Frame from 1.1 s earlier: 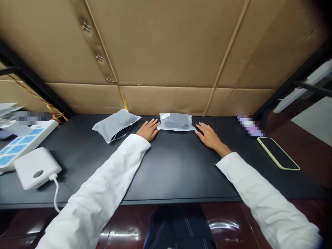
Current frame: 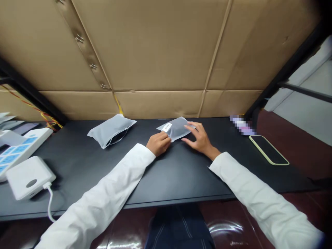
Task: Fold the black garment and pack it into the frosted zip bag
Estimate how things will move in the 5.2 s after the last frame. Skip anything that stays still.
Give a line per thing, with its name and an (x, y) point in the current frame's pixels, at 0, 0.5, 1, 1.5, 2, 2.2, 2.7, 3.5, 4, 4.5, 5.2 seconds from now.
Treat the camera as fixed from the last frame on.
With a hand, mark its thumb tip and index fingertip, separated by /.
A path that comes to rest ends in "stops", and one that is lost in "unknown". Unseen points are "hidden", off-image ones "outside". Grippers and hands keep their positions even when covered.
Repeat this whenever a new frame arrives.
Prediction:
black garment: hidden hidden hidden hidden (176, 138) (176, 138) (172, 139) (189, 166) (180, 145) (175, 157) (167, 152)
left hand: (171, 141)/(170, 144) (174, 143)/(172, 147) (170, 140)/(169, 146) (168, 138)/(168, 140) (166, 139)/(174, 136) (170, 143)/(175, 136) (168, 140)/(168, 135) (181, 177)/(185, 167) (183, 154)/(179, 139) (164, 138)/(169, 134) (149, 155)/(148, 147)
right hand: (184, 140)/(184, 127) (179, 145)/(177, 145) (193, 132)/(193, 135) (199, 129)/(199, 130) (190, 135)/(189, 135) (187, 137)/(186, 138) (183, 142)/(183, 144) (196, 128)/(194, 129) (192, 131)/(195, 132) (186, 155)/(179, 141) (189, 139)/(195, 139)

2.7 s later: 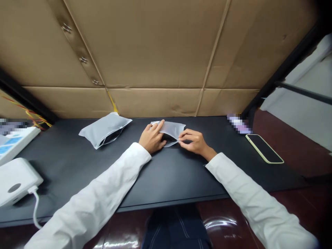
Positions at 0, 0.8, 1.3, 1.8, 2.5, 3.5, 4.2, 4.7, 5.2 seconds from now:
frosted zip bag with white label: (170, 131) (175, 123) (172, 123) stops
black garment: (169, 138) (186, 166) (177, 145) (171, 157) (163, 152) (168, 161) (164, 147) (163, 147) (164, 149)
left hand: (164, 139)/(164, 134) (178, 178)/(182, 167) (181, 154)/(176, 138) (161, 138)/(165, 133) (145, 155)/(143, 147) (142, 175)/(141, 169) (144, 139)/(139, 139) (144, 144)/(136, 143) (141, 151)/(131, 147)
right hand: (180, 141)/(180, 143) (194, 127)/(192, 128) (189, 130)/(192, 131) (183, 154)/(176, 140) (187, 139)/(193, 138) (200, 164)/(195, 167) (185, 135)/(187, 134) (187, 134)/(189, 133) (193, 139)/(187, 136)

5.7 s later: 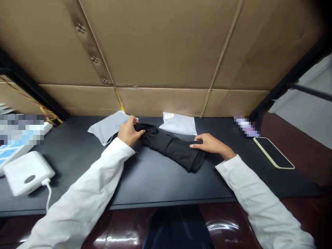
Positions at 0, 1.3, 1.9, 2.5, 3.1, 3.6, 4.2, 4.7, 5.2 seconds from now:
frosted zip bag with white label: (178, 124) (178, 124) (178, 124) (175, 122) (174, 123) (188, 135) (181, 129) (176, 130) (170, 128)
black garment: (170, 146) (178, 159) (180, 162) (198, 125) (199, 124) (174, 159) (174, 146) (174, 137) (174, 137)
left hand: (144, 130)/(139, 124) (167, 149)/(174, 148) (177, 154)/(179, 148) (172, 130)/(171, 130) (166, 128)/(169, 129) (177, 146)/(183, 139) (177, 144)/(193, 134) (166, 135)/(166, 138) (175, 146)/(177, 143)
right hand: (191, 146)/(196, 147) (180, 150)/(181, 143) (179, 165)/(173, 139) (200, 126)/(200, 121) (200, 126)/(203, 121) (182, 162)/(172, 165) (175, 138)/(169, 136) (182, 140)/(182, 129) (182, 142)/(178, 144)

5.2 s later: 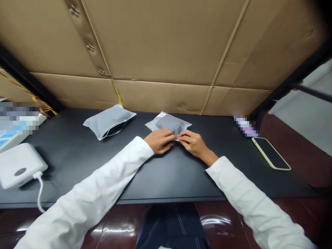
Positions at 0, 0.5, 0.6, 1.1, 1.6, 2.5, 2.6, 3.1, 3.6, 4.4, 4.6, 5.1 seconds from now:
frosted zip bag with white label: (169, 125) (178, 122) (178, 119) (173, 119) (173, 119) (180, 124) (181, 125) (178, 123) (170, 128) (166, 128) (168, 128) (176, 119)
black garment: (172, 134) (172, 134) (172, 134) (172, 134) (172, 134) (172, 134) (172, 134) (172, 134) (172, 134) (181, 141) (188, 157) (179, 139)
left hand: (172, 144)/(175, 140) (167, 129)/(167, 130) (160, 124)/(160, 126) (159, 130)/(155, 120) (158, 130)/(156, 122) (174, 142)/(176, 142) (173, 141)/(175, 142) (166, 132)/(169, 134) (169, 139)/(176, 132) (175, 151)/(175, 146) (178, 165)/(177, 158) (181, 147)/(179, 137)
right hand: (180, 140)/(177, 141) (188, 129)/(187, 131) (194, 124)/(194, 126) (197, 126)/(195, 120) (192, 128)/(191, 123) (177, 141)/(175, 143) (178, 140)/(176, 142) (200, 125)/(199, 127) (186, 135)/(184, 134) (188, 131)/(188, 132) (190, 129)/(189, 129) (193, 129)/(194, 124)

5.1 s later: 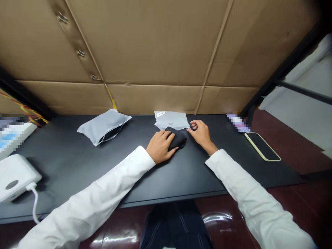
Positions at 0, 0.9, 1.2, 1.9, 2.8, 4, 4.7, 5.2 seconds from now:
black garment: (175, 139) (168, 155) (171, 151) (169, 148) (165, 152) (170, 151) (175, 159) (179, 162)
left hand: (178, 147)/(176, 138) (151, 134)/(156, 142) (152, 135)/(148, 149) (148, 145)/(146, 144) (148, 155)/(136, 152) (167, 161)/(169, 163) (174, 150)/(166, 146) (174, 133)/(169, 129)
right hand: (188, 129)/(190, 124) (181, 147)/(177, 141) (185, 141)/(182, 137) (195, 139)/(198, 136) (189, 139)/(188, 132) (176, 150)/(179, 142) (177, 153)/(174, 140) (177, 158)/(178, 154)

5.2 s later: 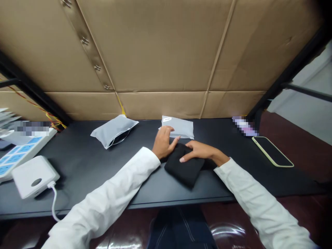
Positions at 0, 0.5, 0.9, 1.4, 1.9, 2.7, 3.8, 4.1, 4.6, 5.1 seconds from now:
frosted zip bag with white label: (177, 127) (171, 131) (186, 133) (184, 133) (177, 129) (176, 130) (172, 129) (170, 129) (177, 126) (176, 126)
black garment: (184, 165) (189, 140) (176, 150) (175, 153) (180, 141) (176, 139) hidden hidden hidden hidden
left hand: (179, 137)/(175, 132) (171, 135)/(173, 137) (173, 139)/(176, 138) (176, 141)/(180, 131) (170, 142)/(184, 128) (174, 139)/(177, 136) (162, 137)/(166, 138) (177, 146)/(177, 142) (168, 133)/(165, 135) (159, 135)/(156, 126)
right hand: (182, 161)/(183, 157) (188, 143)/(188, 136) (181, 151)/(171, 146) (182, 152)/(171, 147) (185, 136)/(178, 132) (180, 143)/(179, 144) (184, 141)/(180, 141) (181, 142)/(178, 144) (188, 131)/(187, 132) (194, 131)/(195, 125)

